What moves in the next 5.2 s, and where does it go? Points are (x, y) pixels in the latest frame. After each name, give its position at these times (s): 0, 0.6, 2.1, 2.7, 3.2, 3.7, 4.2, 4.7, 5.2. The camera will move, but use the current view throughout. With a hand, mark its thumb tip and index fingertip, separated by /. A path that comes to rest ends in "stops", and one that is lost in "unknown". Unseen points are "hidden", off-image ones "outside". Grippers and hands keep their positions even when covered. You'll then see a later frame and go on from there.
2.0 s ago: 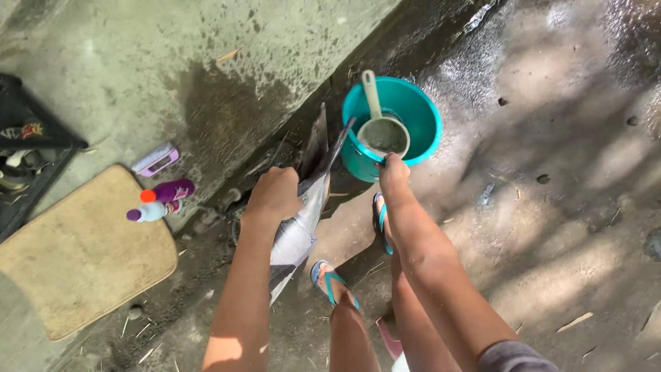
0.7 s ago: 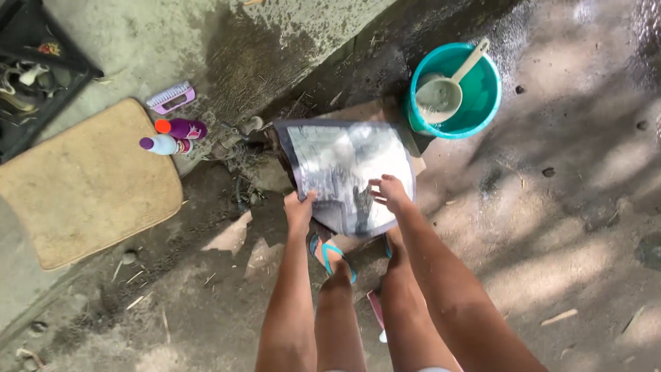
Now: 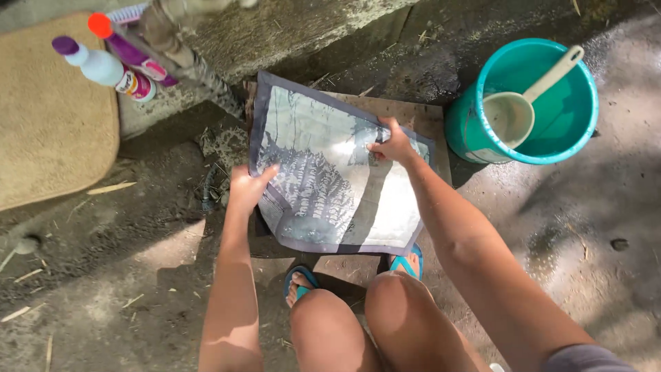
gray-bordered patterned mat: (339, 170) (345, 172) (339, 139) (362, 142) (358, 155) (379, 120) (348, 136) (346, 164) (336, 151)
left hand: (276, 169)/(272, 167) (286, 184)/(281, 179) (301, 132)/(300, 127) (298, 197)/(287, 189) (308, 143)/(287, 129) (302, 136)/(308, 146) (269, 105)/(260, 121) (308, 197)/(304, 203) (289, 184)/(291, 196)
right hand: (369, 145)/(382, 120) (390, 103)/(397, 99) (385, 148)/(410, 151) (405, 138)/(444, 125) (417, 96)/(409, 79) (433, 72)/(415, 59) (416, 108)/(419, 82) (407, 168)/(400, 146) (399, 137)/(396, 121)

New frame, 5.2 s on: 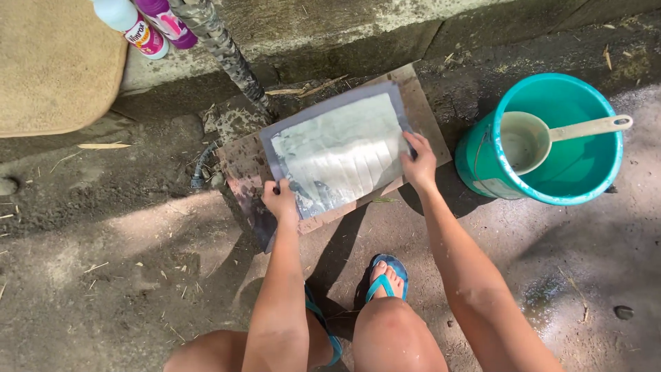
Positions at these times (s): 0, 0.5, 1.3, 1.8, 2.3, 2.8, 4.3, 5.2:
gray-bordered patterned mat: (339, 152) (346, 148) (344, 151) (352, 159) stops
beige water dipper: (529, 142) (529, 142) (529, 142) (529, 142) (522, 137) (501, 144) (375, 99) (341, 91)
left hand: (285, 179)/(284, 192) (299, 175)/(271, 156) (312, 195)/(307, 158) (312, 183)/(302, 149) (437, 149)/(428, 138) (468, 143)/(458, 134) (334, 126)/(352, 148) (325, 120)/(312, 68)
right hand: (406, 151)/(406, 134) (397, 148)/(421, 125) (382, 177)/(395, 160) (378, 168)/(377, 151) (520, 151)/(546, 149) (501, 159)/(504, 158) (405, 97)/(413, 88) (358, 142)/(356, 143)

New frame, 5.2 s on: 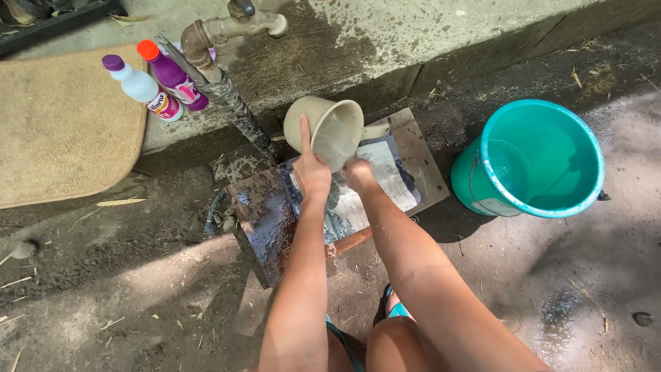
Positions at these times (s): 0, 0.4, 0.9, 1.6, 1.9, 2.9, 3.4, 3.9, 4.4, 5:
beige water dipper: (327, 131) (325, 129) (349, 105) (371, 103) (385, 101) (505, 160) stops
purple bottle: (179, 82) (179, 82) (179, 82) (179, 82) (179, 82) (179, 82) (179, 82) (179, 82) (182, 76) (179, 115)
orange bottle cap: (148, 50) (148, 50) (148, 50) (148, 50) (148, 50) (148, 50) (148, 50) (148, 50) (150, 52) (144, 100)
left hand: (315, 158)/(300, 117) (311, 153)/(297, 111) (328, 136)/(323, 90) (359, 149)/(361, 146) (368, 159)/(372, 151) (376, 151)/(354, 139) (282, 172)/(260, 150) (166, 140)/(157, 139) (152, 106)/(157, 95) (172, 117)/(160, 112)
right hand: (349, 173)/(347, 174) (353, 155)/(348, 159) (359, 142)/(358, 143) (372, 133)/(374, 128) (390, 131)/(392, 126) (400, 153)/(406, 153) (305, 172)/(301, 153) (208, 154)/(202, 136) (182, 87)/(187, 47) (177, 116)/(179, 92)

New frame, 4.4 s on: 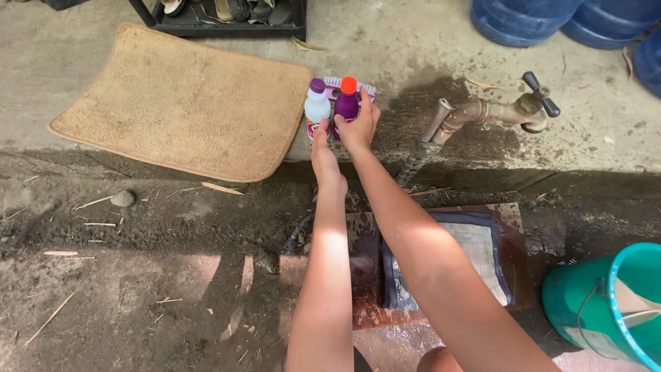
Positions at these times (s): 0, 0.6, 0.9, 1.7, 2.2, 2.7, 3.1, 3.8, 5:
purple bottle: (347, 109) (341, 146) (381, 200) (555, 336) (533, 321) (489, 271) (480, 263) (495, 266) (541, 284)
orange bottle cap: (349, 85) (342, 128) (390, 183) (594, 345) (577, 355) (433, 277) (435, 265) (433, 261) (459, 270)
left hand: (320, 129)/(322, 119) (334, 145)/(319, 135) (387, 193)/(381, 150) (541, 305)/(533, 276) (521, 296)/(524, 271) (425, 260)/(409, 250) (426, 251)/(410, 244) (421, 253)/(409, 237) (443, 262)/(432, 243)
right hand: (340, 117)/(364, 86) (336, 144)/(350, 125) (384, 197)/(388, 174) (523, 308)/(543, 286) (494, 340)/(527, 287) (485, 277)/(494, 259) (481, 271)/(485, 257) (498, 278)/(504, 261) (530, 289)/(543, 279)

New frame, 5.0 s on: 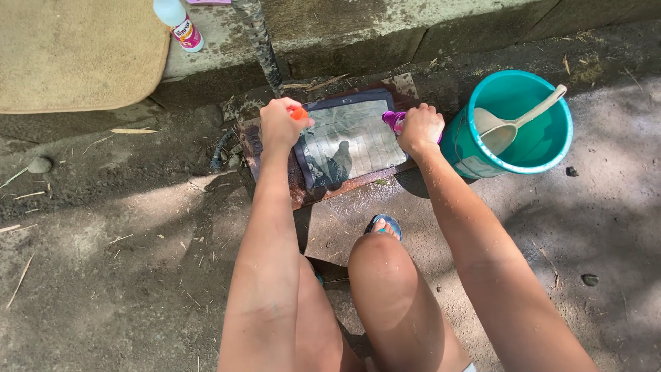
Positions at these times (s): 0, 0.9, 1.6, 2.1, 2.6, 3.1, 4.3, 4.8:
purple bottle: (405, 124) (405, 127) (425, 127) (426, 137) (431, 133) (427, 143) (443, 146) (427, 141)
orange bottle cap: (297, 113) (306, 133) (321, 129) (337, 126) (330, 121) (327, 119) (333, 119) (327, 116)
left hand: (312, 123)/(300, 110) (318, 142)/(305, 134) (333, 140)/(325, 124) (346, 138)/(340, 120) (341, 132)/(335, 114) (337, 130)/(331, 113) (343, 132)/(337, 114) (331, 128)/(334, 110)
right hand: (404, 134)/(413, 122) (406, 136)/(417, 127) (426, 139)/(433, 130) (431, 143)/(440, 134) (433, 143)/(443, 136) (432, 151)/(442, 140) (449, 146)/(451, 143) (429, 140)/(438, 132)

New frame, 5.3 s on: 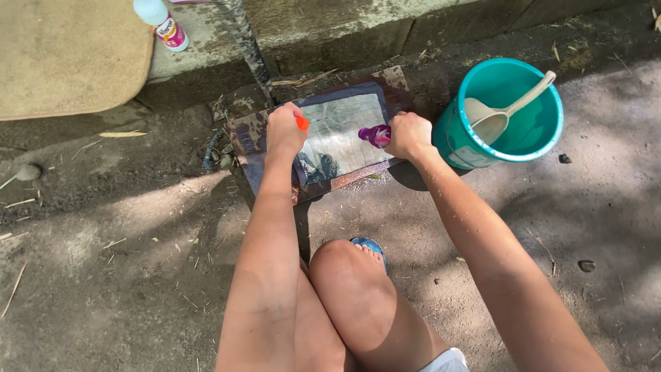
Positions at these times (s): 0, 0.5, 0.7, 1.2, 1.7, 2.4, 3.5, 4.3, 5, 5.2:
purple bottle: (384, 135) (358, 122) (364, 123) (364, 122) (347, 136) (345, 137) (357, 136) (359, 157) (355, 150) (351, 133)
orange bottle cap: (302, 122) (281, 126) (279, 126) (276, 126) (277, 138) (270, 135) (268, 130) (279, 130) stops
left hand: (307, 135)/(299, 115) (290, 137)/(280, 122) (289, 136)/(278, 121) (285, 138)/(276, 121) (284, 151)/(279, 131) (280, 145)/(270, 131) (276, 143)/(269, 122) (286, 142)/(279, 123) stops
right hand: (388, 149)/(393, 136) (365, 132)/(369, 121) (372, 133)/(378, 122) (374, 131)/(378, 116) (360, 147)/(358, 135) (352, 145)/(354, 131) (363, 142)/(368, 128) (362, 166)/(371, 154) (365, 156)/(368, 144) (363, 146)/(363, 134)

